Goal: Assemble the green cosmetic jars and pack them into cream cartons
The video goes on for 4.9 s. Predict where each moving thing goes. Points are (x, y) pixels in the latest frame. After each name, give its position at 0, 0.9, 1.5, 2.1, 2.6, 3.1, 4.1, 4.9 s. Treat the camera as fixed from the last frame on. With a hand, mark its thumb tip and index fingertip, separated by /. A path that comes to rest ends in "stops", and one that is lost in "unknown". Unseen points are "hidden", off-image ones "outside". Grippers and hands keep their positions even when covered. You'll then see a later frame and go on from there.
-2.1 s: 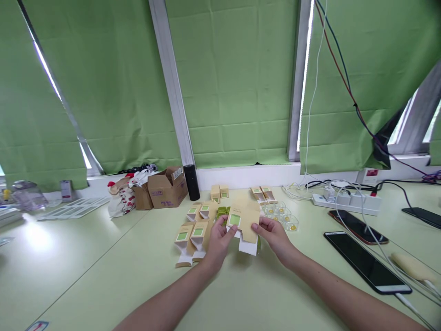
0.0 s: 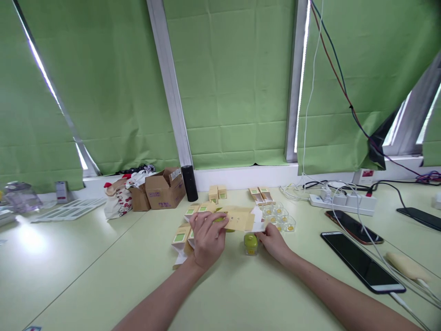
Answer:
cream carton with green label: (236, 219) (237, 190) (241, 198) (246, 196) stops
green jar lid with yellow loop: (251, 241) (251, 241) (251, 241) (251, 241) (251, 241) (251, 241) (252, 241) (245, 226)
clear plastic jar base: (251, 250) (251, 250) (251, 250) (251, 250) (251, 250) (251, 250) (252, 250) (248, 230)
left hand: (224, 222)/(228, 223) (237, 187)/(232, 187) (241, 194)/(237, 193) (248, 195)/(244, 193) (246, 193)/(243, 190) (248, 194)/(244, 191) (249, 252)/(255, 234) (244, 228)/(240, 219)

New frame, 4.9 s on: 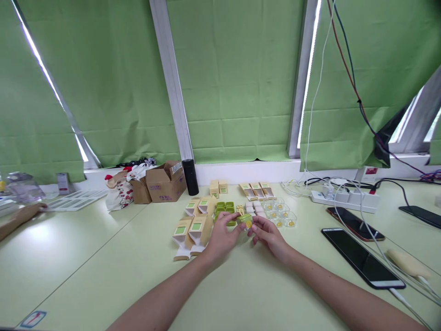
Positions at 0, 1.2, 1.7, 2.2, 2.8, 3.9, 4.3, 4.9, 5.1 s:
green jar lid with yellow loop: (246, 221) (246, 221) (246, 220) (246, 222) (246, 226) (230, 215) stops
clear plastic jar base: (249, 224) (249, 223) (249, 221) (251, 222) (250, 226) (250, 228) (256, 222) (295, 226) (297, 229)
left hand: (245, 222)/(240, 214) (242, 218)/(244, 215) (243, 218)/(242, 212) (242, 219)/(241, 218) (243, 224)/(246, 227) (226, 207)/(224, 211) (230, 209)/(226, 215) stops
right hand: (251, 227)/(247, 222) (254, 225)/(250, 217) (251, 228)/(255, 211) (251, 230)/(253, 215) (247, 237)/(248, 216) (251, 234)/(248, 216) (256, 227)/(255, 214) (301, 225)/(296, 230) (306, 230)/(303, 235)

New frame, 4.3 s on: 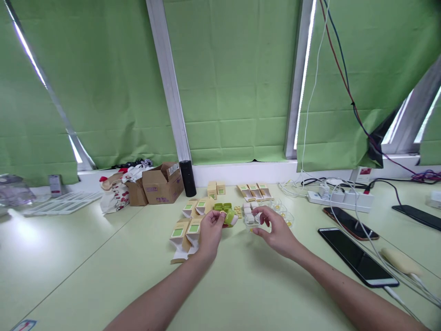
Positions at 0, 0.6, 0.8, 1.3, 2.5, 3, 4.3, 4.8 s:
green jar lid with yellow loop: (229, 218) (230, 218) (230, 219) (231, 219) (233, 222) (245, 215) (240, 224) (239, 225)
clear plastic jar base: (254, 223) (292, 227) (295, 229) stops
white inner jar cup: (235, 220) (235, 221) (236, 221) (237, 222) (239, 222) (253, 216) (245, 222) (244, 223)
left hand: (228, 211)/(224, 216) (229, 210)/(224, 217) (229, 211)/(225, 217) (231, 212)/(226, 217) (233, 221)/(231, 222) (231, 211)/(231, 226) (239, 220)/(238, 217) (242, 222)/(241, 218)
right hand: (254, 228)/(253, 215) (298, 226)/(294, 231) (304, 231)/(300, 235) (305, 233)/(299, 235) (246, 226)/(233, 218) (250, 213)/(247, 210) (243, 225)/(242, 217) (243, 228)/(242, 219)

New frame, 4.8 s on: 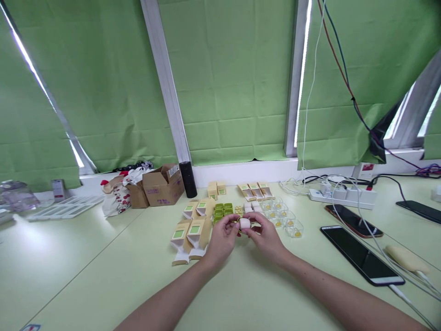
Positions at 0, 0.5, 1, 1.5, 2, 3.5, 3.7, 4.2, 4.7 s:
left hand: (242, 222)/(241, 218) (242, 223)/(241, 218) (241, 224)/(242, 217) (240, 223)/(241, 219) (240, 231)/(246, 215) (242, 224)/(243, 215) (241, 225)/(244, 216) (239, 224)/(244, 219) (243, 227)/(242, 217)
right hand: (244, 228)/(242, 219) (245, 228)/(241, 217) (246, 228)/(238, 216) (246, 228)/(237, 218) (252, 232)/(237, 220) (244, 230)/(240, 218) stops

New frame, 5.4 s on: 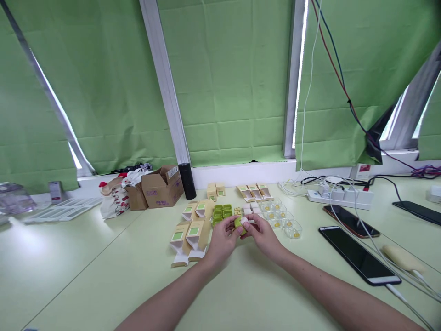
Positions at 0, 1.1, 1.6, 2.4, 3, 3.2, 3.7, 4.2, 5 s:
green jar lid with yellow loop: (239, 224) (230, 217) (231, 218) (232, 218) (232, 218) (232, 218) (232, 218) (233, 219) (241, 223)
white inner jar cup: (245, 222) (256, 210) (262, 207) (260, 223) (261, 225) (261, 224) (260, 224) (260, 224) hidden
left hand: (246, 227)/(241, 218) (233, 219)/(228, 208) (234, 219)/(230, 209) (235, 221)/(231, 210) (235, 221)/(231, 210) (235, 221)/(231, 210) (235, 221)/(231, 210) (236, 221)/(232, 211) (246, 233)/(235, 220)
right hand: (242, 222)/(242, 222) (256, 210)/(256, 206) (257, 211)/(259, 200) (269, 227)/(261, 223) (269, 226)/(262, 222) (269, 227)/(263, 223) (269, 227)/(263, 224) (269, 227)/(261, 221) (247, 233)/(244, 217)

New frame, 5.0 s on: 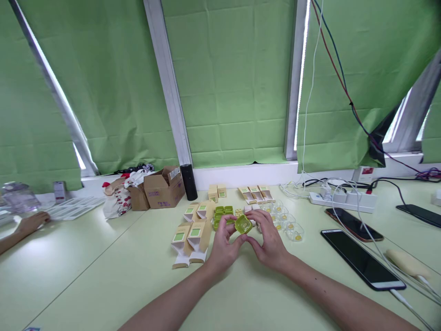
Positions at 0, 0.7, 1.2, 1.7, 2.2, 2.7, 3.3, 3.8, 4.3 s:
left hand: (248, 235)/(237, 222) (247, 230)/(238, 224) (243, 228)/(238, 227) (244, 229)/(240, 227) (244, 231)/(242, 226) (242, 229)/(241, 228) (243, 230)/(241, 233) (243, 231)/(241, 235) (244, 230)/(241, 230)

